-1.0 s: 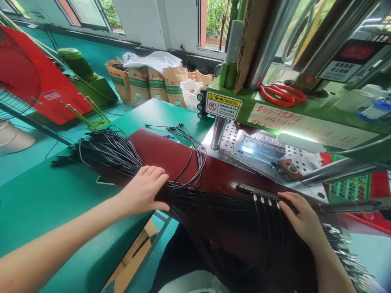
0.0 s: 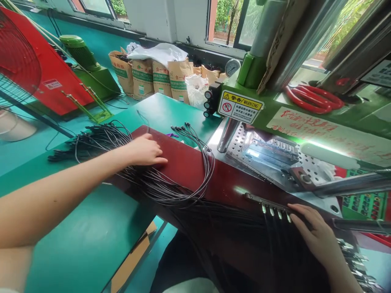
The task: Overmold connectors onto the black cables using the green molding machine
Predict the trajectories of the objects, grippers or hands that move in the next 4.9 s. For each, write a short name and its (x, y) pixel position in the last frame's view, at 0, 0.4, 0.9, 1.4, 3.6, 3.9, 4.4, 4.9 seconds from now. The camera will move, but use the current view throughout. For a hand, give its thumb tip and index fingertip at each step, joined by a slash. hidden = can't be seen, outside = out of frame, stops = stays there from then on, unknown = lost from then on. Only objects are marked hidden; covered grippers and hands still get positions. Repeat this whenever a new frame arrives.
metal connector holder bar: (271, 203) (270, 203) (270, 205) (288, 187) (273, 151) (272, 150) stops
bunch of black cables with metal plugs: (276, 234) (276, 234) (271, 242) (292, 238) (260, 182) stops
left hand: (166, 162)/(154, 159) (142, 144)/(130, 141) outside/(254, 285) (295, 292)/(283, 261) (259, 151)/(257, 145) (256, 149)/(254, 146) stops
right hand: (293, 215)/(289, 207) (293, 214)/(287, 206) (319, 228)/(298, 213) (340, 217)/(319, 204) (290, 166)/(285, 160) (290, 162)/(284, 161) (280, 156)/(279, 156) (285, 159)/(282, 158)

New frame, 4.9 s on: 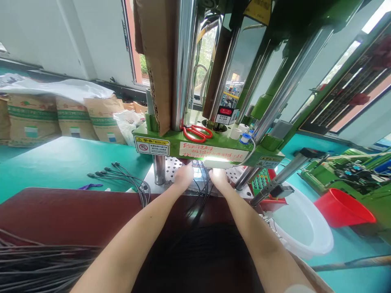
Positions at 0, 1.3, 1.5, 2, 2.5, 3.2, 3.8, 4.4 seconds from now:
left hand: (191, 169)/(191, 166) (210, 195)/(207, 200) (201, 189)/(199, 193) (194, 171)/(192, 168) stops
right hand: (212, 170)/(211, 170) (213, 170)/(210, 168) (213, 170)/(211, 170) (210, 171)/(208, 168) (207, 172)/(206, 171) (205, 170)/(204, 166) unknown

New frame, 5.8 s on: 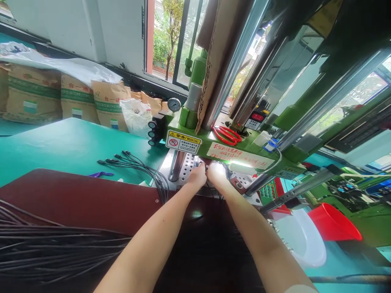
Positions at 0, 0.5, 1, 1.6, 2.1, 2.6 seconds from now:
left hand: (205, 173)/(204, 169) (205, 173)/(205, 167) (205, 172)/(205, 167) (225, 183)/(221, 175) (223, 178)/(219, 172) (213, 178)/(211, 169)
right hand: (208, 171)/(210, 168) (209, 173)/(210, 169) (222, 173)/(219, 171) (232, 183)/(223, 175) (228, 179)/(221, 175) (224, 178)/(216, 172)

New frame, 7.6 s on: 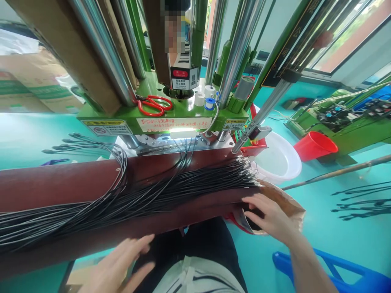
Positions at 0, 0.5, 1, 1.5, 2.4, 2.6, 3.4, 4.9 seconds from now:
metal connector holder bar: (158, 150) (158, 150) (158, 150) (158, 150) (158, 150) (158, 150) (158, 150) (189, 153)
bunch of black cables with metal plugs: hidden hidden (206, 173) (209, 163) (214, 157) (223, 171) (267, 177) (201, 194)
right hand: (248, 210)/(243, 204) (234, 181)/(233, 184) (237, 193)/(230, 189) (222, 192)/(210, 184) (233, 194)/(224, 200) (247, 174)/(233, 157) (302, 151)/(284, 139) (208, 165)/(205, 160)

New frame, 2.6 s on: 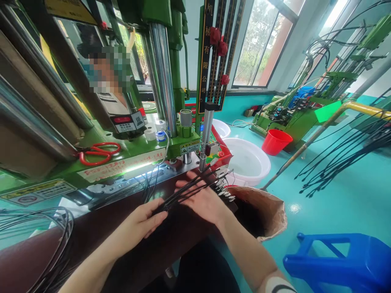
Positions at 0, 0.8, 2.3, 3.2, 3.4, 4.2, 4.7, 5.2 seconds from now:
metal connector holder bar: (116, 196) (116, 196) (147, 188) (193, 184) stops
bunch of black cables with metal plugs: (180, 195) (216, 188) (167, 227) (193, 211) (193, 211) (194, 208) (190, 213) (194, 214)
left hand: (168, 212)/(166, 217) (217, 189)/(208, 198) (170, 210)/(175, 218) (206, 206)/(202, 213) (205, 205)/(201, 214) (201, 203)/(197, 208) (189, 195)/(187, 203) (200, 197)/(198, 212)
right hand: (198, 191)/(188, 178) (232, 157)/(220, 151) (176, 191)/(172, 187) (209, 198)/(201, 191) (208, 201)/(201, 192) (208, 200)/(202, 190) (211, 198)/(203, 189) (211, 201)/(203, 191)

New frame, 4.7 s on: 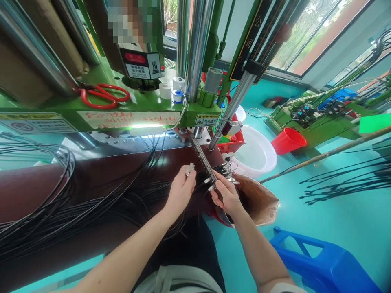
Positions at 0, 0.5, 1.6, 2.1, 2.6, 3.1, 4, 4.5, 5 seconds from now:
metal connector holder bar: (205, 162) (202, 162) (205, 160) (197, 161) (195, 165) (196, 163) (193, 164) (187, 168) (172, 178)
bunch of black cables with metal plugs: (193, 189) (196, 190) (190, 189) (189, 192) (189, 192) (187, 193) (185, 193) (181, 198) (180, 202)
left hand: (197, 170)/(192, 178) (206, 176)/(201, 190) (186, 165)/(188, 170) (195, 171)/(189, 179) (194, 171)/(189, 179) (179, 163)/(178, 170) (181, 160)/(177, 175) (179, 162)/(173, 175) (161, 184)/(164, 182)
right hand: (217, 180)/(210, 169) (216, 183)/(209, 171) (217, 182)/(210, 171) (215, 184)/(206, 172) (211, 186)/(203, 174) (215, 184)/(207, 173) (215, 185)/(206, 174) (208, 188)/(200, 176) (207, 178)/(199, 172)

